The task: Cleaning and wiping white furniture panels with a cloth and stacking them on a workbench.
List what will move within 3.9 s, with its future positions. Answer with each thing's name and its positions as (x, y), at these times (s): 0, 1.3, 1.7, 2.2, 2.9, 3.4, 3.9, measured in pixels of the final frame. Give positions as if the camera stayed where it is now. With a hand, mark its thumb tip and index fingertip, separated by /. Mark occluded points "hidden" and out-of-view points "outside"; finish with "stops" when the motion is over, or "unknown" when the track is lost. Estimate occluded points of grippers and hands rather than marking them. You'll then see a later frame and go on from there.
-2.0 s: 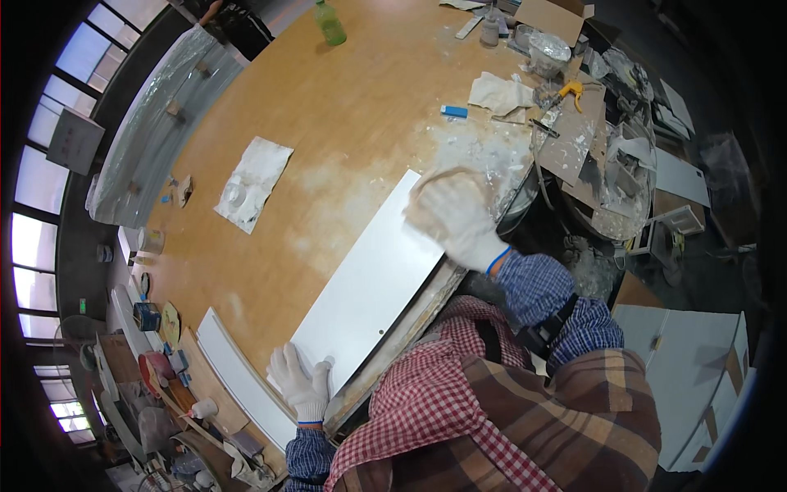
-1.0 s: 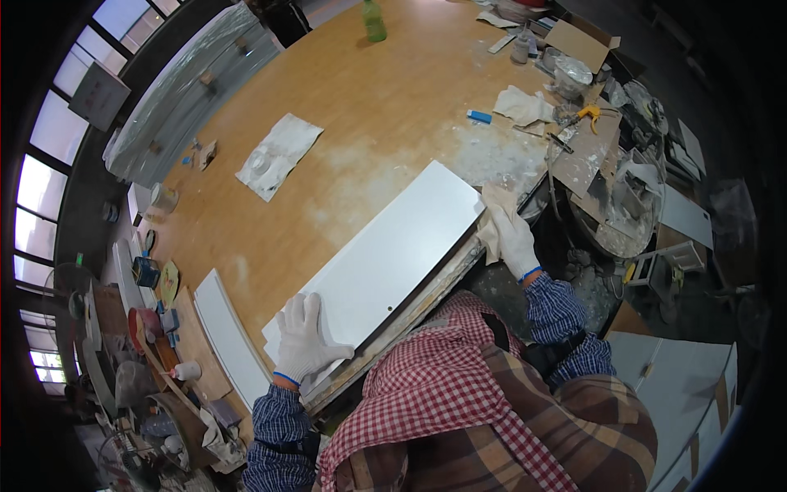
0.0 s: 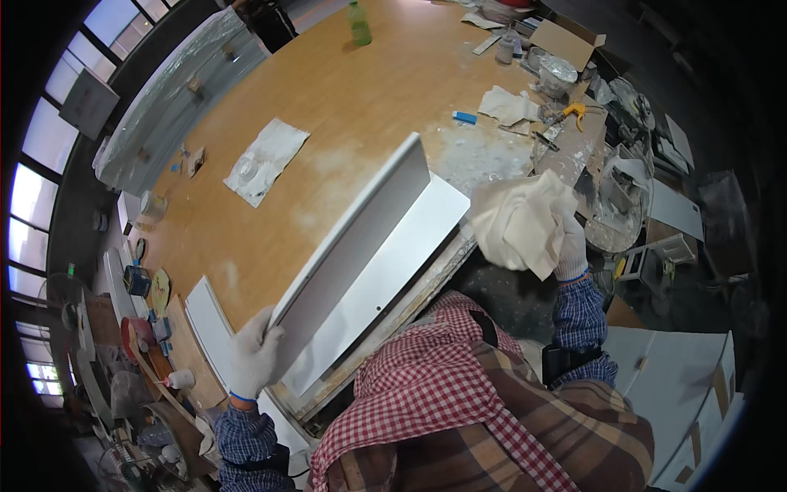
beige wiping cloth: (519, 221) (435, 253) (414, 259) (403, 261) (341, 295) (384, 212) (378, 255)
white grooved furniture panel: (354, 252) (348, 281) (348, 281) (348, 281) (363, 264) stops
left hand: (278, 332)/(273, 310) (431, 297)/(416, 260) (403, 294)/(386, 263) (400, 305)/(399, 278) (305, 334)/(284, 317) stops
right hand: (556, 203)/(536, 194) (449, 227)/(435, 226) (437, 224)/(413, 215) (409, 248)/(384, 246) (341, 314)/(331, 301) (362, 225)/(362, 209) (369, 255)/(375, 245)

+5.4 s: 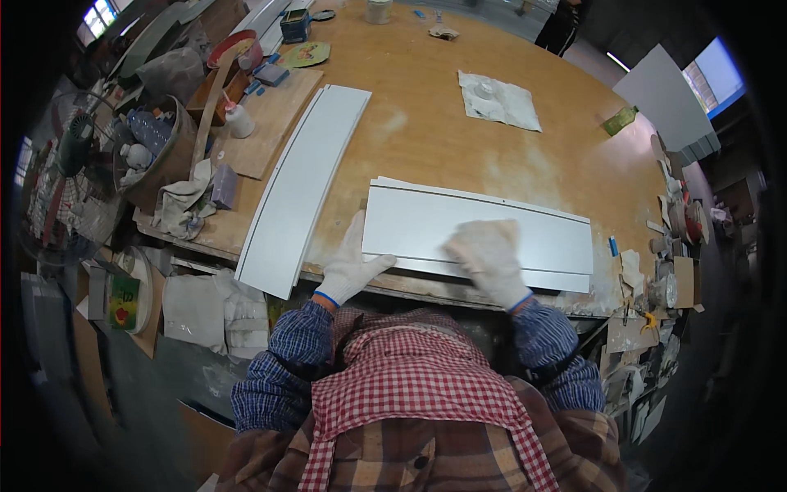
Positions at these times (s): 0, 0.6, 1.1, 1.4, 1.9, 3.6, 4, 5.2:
beige wiping cloth: (482, 241) (372, 230) (365, 230) (528, 239) (399, 198) (410, 212) (403, 209) (396, 216)
white grooved furniture panel: (482, 234) (487, 233) (487, 232) (484, 228) (492, 233) (477, 220) (466, 220) (467, 223)
left hand: (389, 258)/(357, 213) (391, 277)/(371, 229) (393, 264)/(369, 221) (396, 267)/(365, 213) (383, 243)/(364, 217) (447, 296)/(452, 273) (462, 286)/(467, 268) (461, 289)/(467, 269)
right hand: (463, 256)/(459, 245) (366, 256)/(352, 237) (363, 261)/(349, 238) (505, 253)/(508, 229) (388, 225)/(381, 197) (413, 239)/(403, 235) (408, 238)/(400, 224) (404, 239)/(393, 229)

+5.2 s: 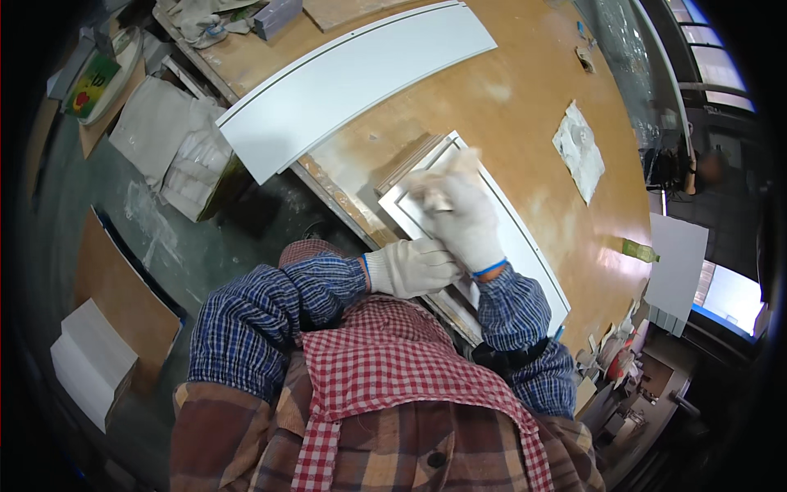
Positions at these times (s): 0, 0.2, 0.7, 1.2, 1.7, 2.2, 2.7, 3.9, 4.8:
beige wiping cloth: (443, 182) (479, 191) (463, 175) (519, 238) (457, 196) (515, 274) (521, 335) (513, 282) (511, 279)
white grooved furniture panel: (486, 234) (489, 237) (487, 237) (484, 242) (490, 258) (483, 265) (456, 253) (350, 55) (378, 54)
white grooved furniture panel: hidden hidden hidden hidden hidden hidden (527, 269) (527, 269) (532, 305)
left hand: (437, 286)/(456, 274) (442, 285)/(461, 272) (440, 287)/(461, 272) (410, 272)/(431, 260) (444, 150)/(453, 125) (443, 201)/(470, 180) (374, 188)/(375, 156) (219, 127)/(235, 127) (401, 178)/(402, 129)
right hand: (431, 209)/(430, 193) (456, 204)/(455, 191) (447, 196)/(440, 180) (510, 226)/(516, 217) (432, 198)/(441, 186) (508, 262)/(513, 253) (523, 322)/(528, 316) (510, 265)/(514, 262) (497, 269)/(511, 266)

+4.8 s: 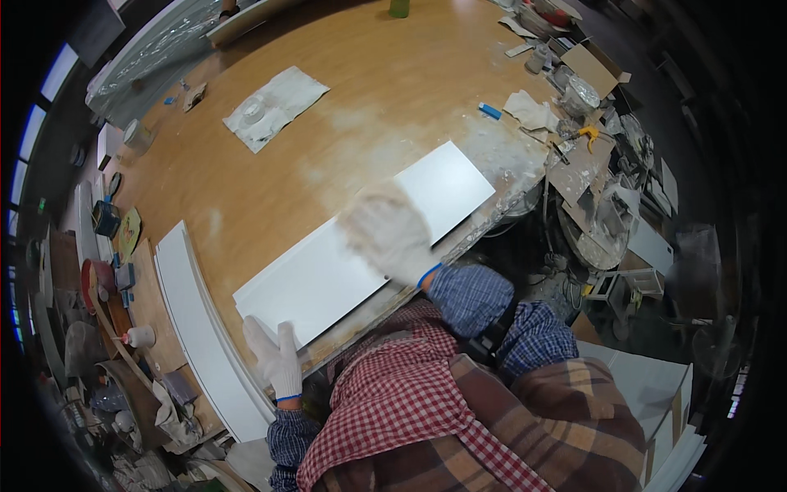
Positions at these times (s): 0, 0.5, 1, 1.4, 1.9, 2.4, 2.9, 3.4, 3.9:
beige wiping cloth: (379, 219) (446, 184) (433, 174) (259, 295) (361, 229) (282, 308) (418, 208) (454, 193) (473, 184)
white grooved furniture panel: (366, 246) (374, 239) (350, 257) (331, 272) (313, 288) (342, 264) (376, 243) (399, 215) (406, 216)
left hand: (280, 330)/(247, 322) (275, 327)/(245, 321) (284, 332)/(245, 323) (313, 342)/(246, 321) (304, 342)/(262, 322) (297, 347)/(273, 325) (391, 294)/(364, 236) (382, 291)/(362, 237) (382, 291)/(363, 238)
right hand: (363, 241)/(364, 220) (423, 209)/(430, 181) (406, 195)/(407, 168) (270, 328)/(248, 311) (366, 243)/(345, 232) (290, 321)/(282, 313) (418, 215)/(427, 199) (446, 206)/(454, 193) (462, 203)/(468, 193)

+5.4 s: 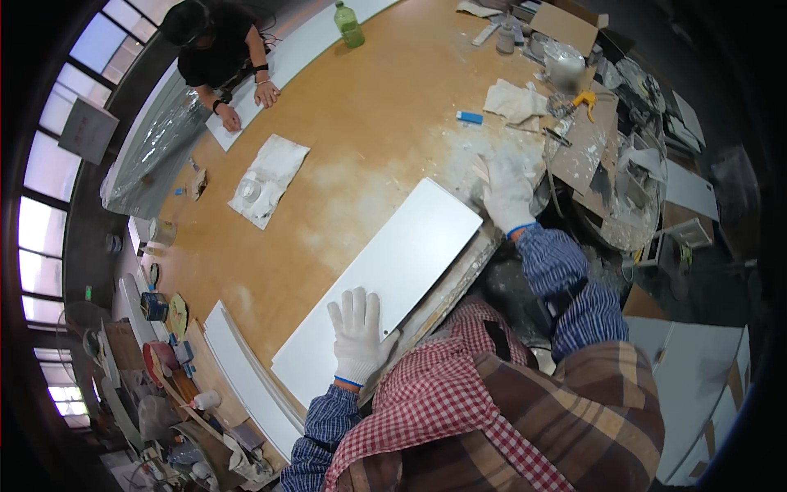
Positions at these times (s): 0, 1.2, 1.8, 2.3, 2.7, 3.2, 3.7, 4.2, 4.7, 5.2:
beige wiping cloth: (488, 178) (540, 195) (379, 259) (362, 278) (486, 161) (335, 279) (327, 385) (522, 179) (479, 248) (426, 245)
white grooved furniture panel: (379, 283) (377, 272) (381, 279) (386, 277) (385, 278) (375, 301) (376, 292) (376, 287) (352, 357) (283, 391)
left hand: (395, 334)/(370, 294) (330, 300)/(328, 282) (339, 299)/(322, 281) (341, 304)/(325, 287) (341, 304)/(323, 287) (340, 391)/(310, 379) (328, 395)/(319, 380) (305, 376)/(295, 375) (305, 428)/(319, 418) (316, 477)/(321, 462)
right hand: (473, 192)/(470, 165) (531, 200)/(539, 180) (377, 274)/(370, 261) (367, 289)/(366, 278) (481, 168)/(480, 153) (339, 289)/(325, 274) (341, 399)/(330, 400) (507, 170)/(515, 158) (447, 233)/(448, 222) (413, 247)/(413, 234)

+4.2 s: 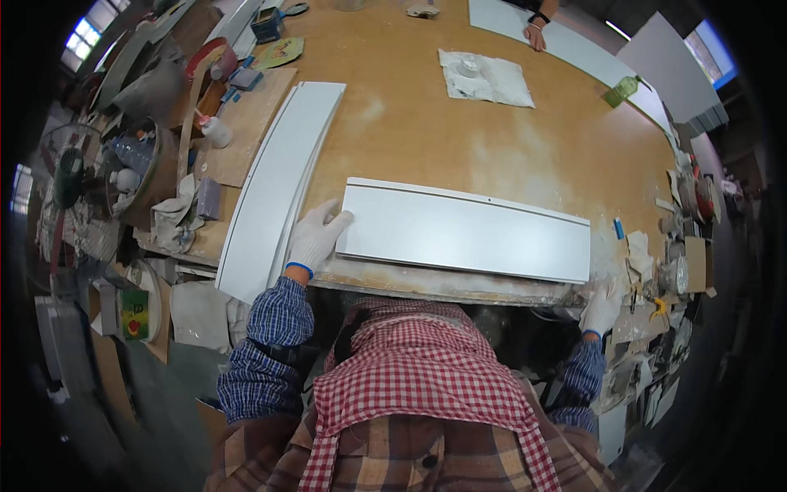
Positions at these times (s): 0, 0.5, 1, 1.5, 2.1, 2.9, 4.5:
beige wiping cloth: (603, 295) (551, 296) (542, 254) (437, 209) (539, 240) (541, 246) (549, 284)
white grooved furniture panel: (470, 231) (408, 251) (289, 202) (265, 186) (266, 161) stops
left hand: (346, 217)/(328, 205) (285, 253)/(302, 258) (223, 298)/(240, 289) (256, 296)/(263, 314) (334, 221)/(328, 202) (330, 218)/(323, 201) (466, 284)/(484, 249)
right hand: (605, 281)/(611, 282) (553, 265)/(553, 259) (538, 247)/(540, 239) (427, 213)/(433, 201) (530, 237)/(538, 233) (530, 246)/(542, 235) (550, 286)/(559, 284)

